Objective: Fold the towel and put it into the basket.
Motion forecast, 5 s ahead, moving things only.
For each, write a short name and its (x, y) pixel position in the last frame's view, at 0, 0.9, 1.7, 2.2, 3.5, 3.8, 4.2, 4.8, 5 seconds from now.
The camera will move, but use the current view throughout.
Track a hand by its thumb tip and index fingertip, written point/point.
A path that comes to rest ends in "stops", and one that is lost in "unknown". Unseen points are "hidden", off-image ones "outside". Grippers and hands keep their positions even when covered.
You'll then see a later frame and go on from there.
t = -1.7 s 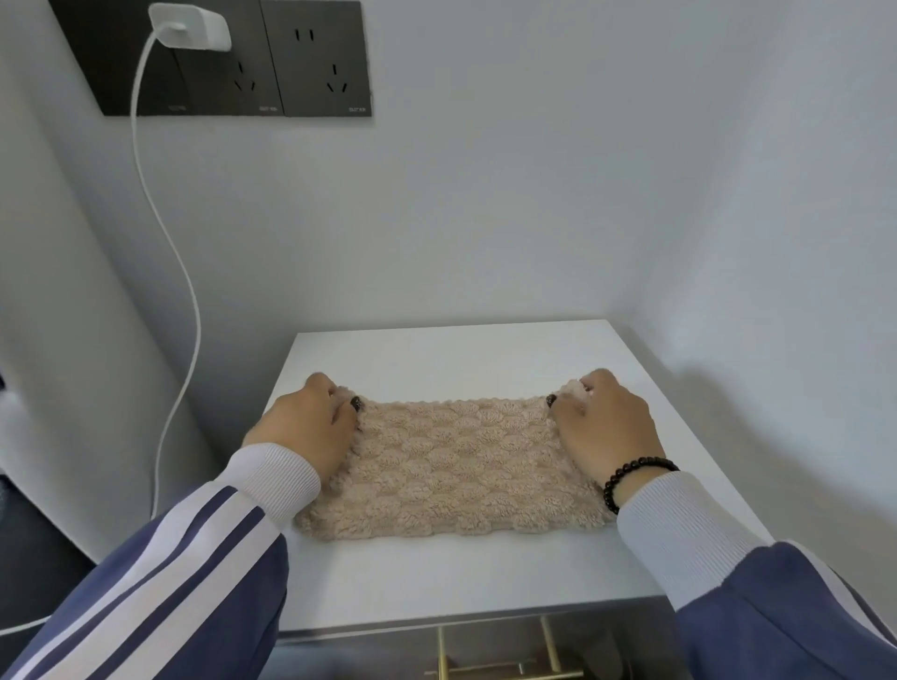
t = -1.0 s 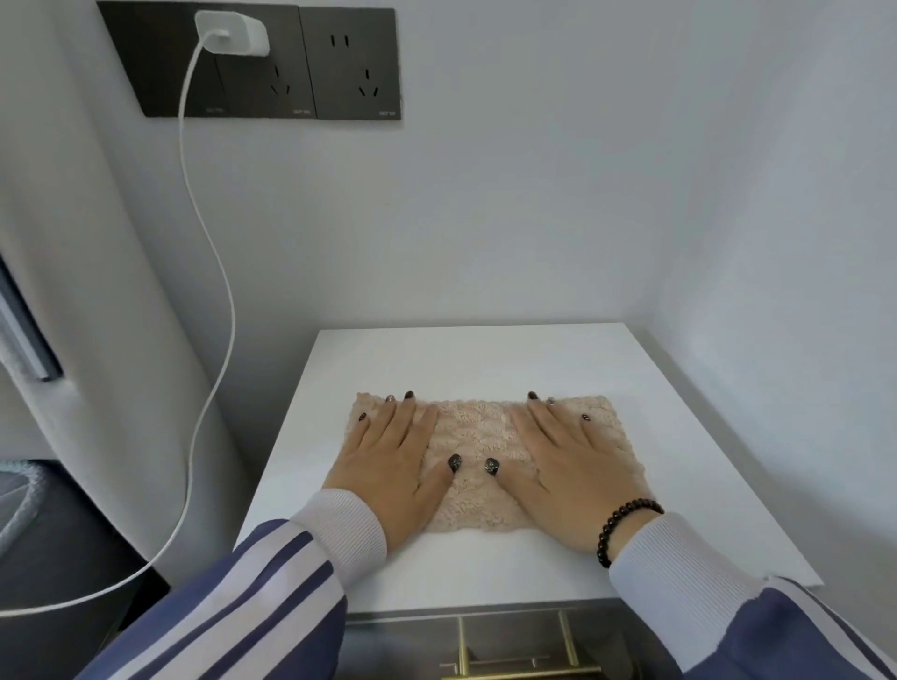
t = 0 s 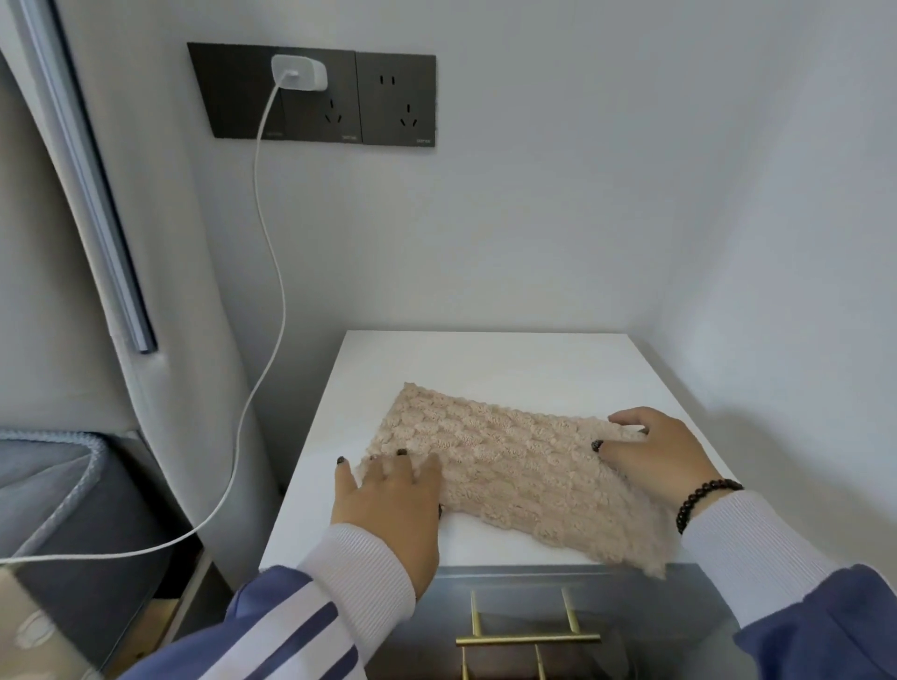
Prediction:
beige textured towel: (516, 468) (508, 501) (506, 457) (503, 451) (492, 471) (480, 456) (484, 443) stops
left hand: (421, 507)/(432, 437) (441, 441)/(476, 392) (503, 585)/(515, 493) (470, 475)/(473, 503) (458, 463)/(461, 476) (431, 412)/(418, 448) (434, 386)/(425, 428) (432, 391)/(417, 409) (434, 391)/(415, 407)
right hand: (597, 442)/(604, 416) (569, 550)/(560, 523) (601, 516)/(556, 464) (563, 453)/(580, 408) (521, 455)/(529, 448) (509, 424)/(523, 413) (510, 404)/(549, 417) (514, 387)/(534, 406) (520, 411)/(510, 403)

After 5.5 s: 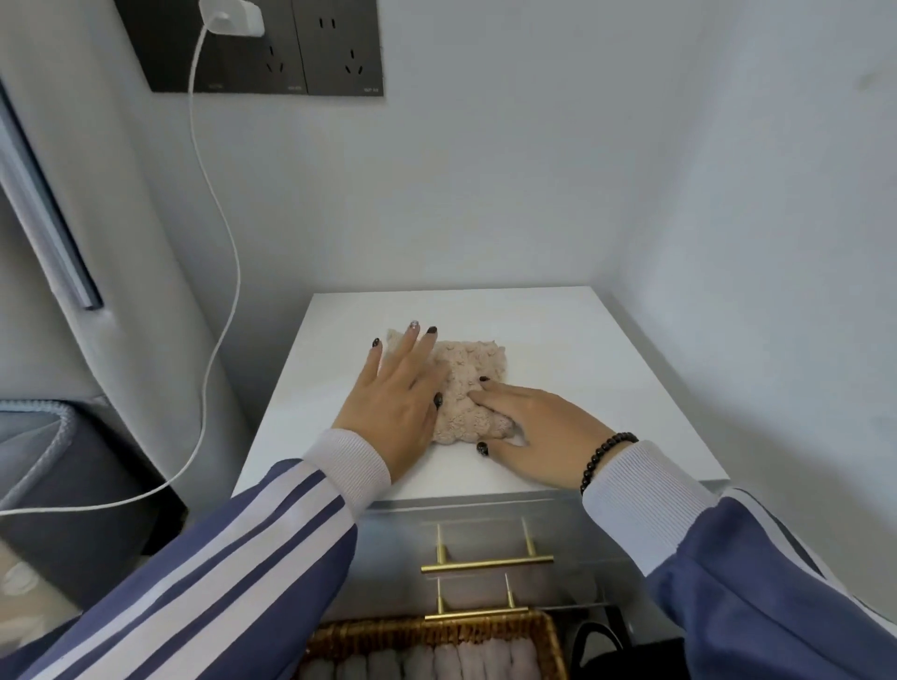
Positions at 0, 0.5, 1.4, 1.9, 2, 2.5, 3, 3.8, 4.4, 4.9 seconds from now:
beige textured towel: (457, 390) (445, 401) (435, 425) (442, 421) (436, 421) (414, 469) outside hidden hidden outside
left hand: (430, 398)/(436, 378) (411, 451)/(427, 410) (398, 416)/(392, 405) (409, 386)/(392, 385) (410, 387)/(401, 385) (384, 428)/(388, 397) (304, 625)/(318, 594) unknown
right hand: (478, 435)/(464, 385) (493, 432)/(476, 417) (465, 427)/(483, 429) (482, 394)/(479, 360) (487, 424)/(454, 398) (467, 489)/(426, 422) (356, 635)/(336, 617) unknown

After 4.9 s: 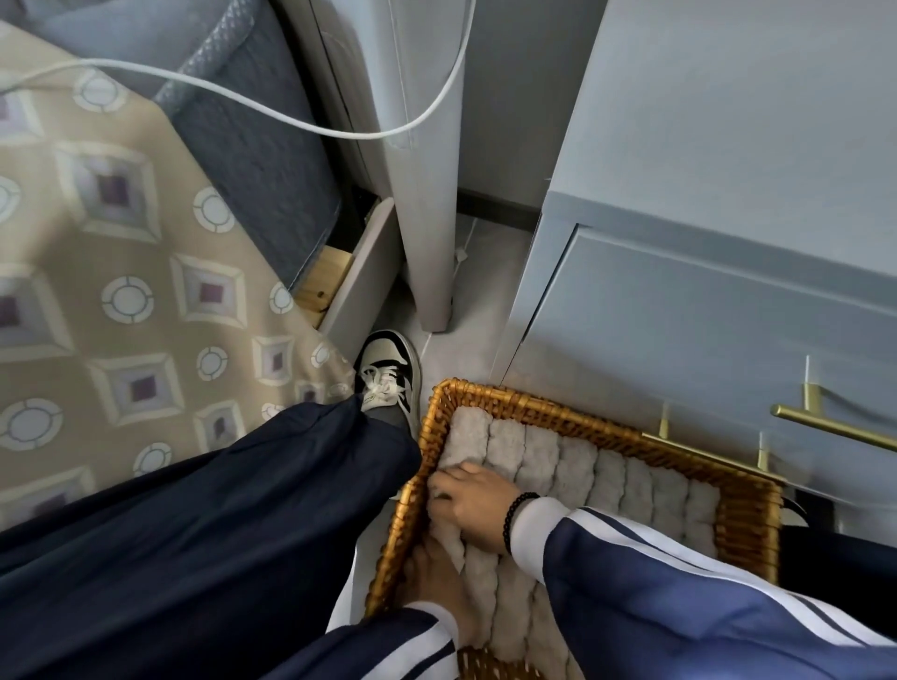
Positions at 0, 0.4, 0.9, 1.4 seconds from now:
beige textured towel: (444, 540) (447, 528) (454, 534) (439, 562)
left hand: (462, 557)/(420, 515) (466, 555)/(419, 497) (500, 543)/(458, 495) (544, 596)/(519, 513)
right hand: (454, 515)/(433, 505) (575, 531)/(627, 498) (559, 568)/(665, 605) (554, 572)/(671, 595)

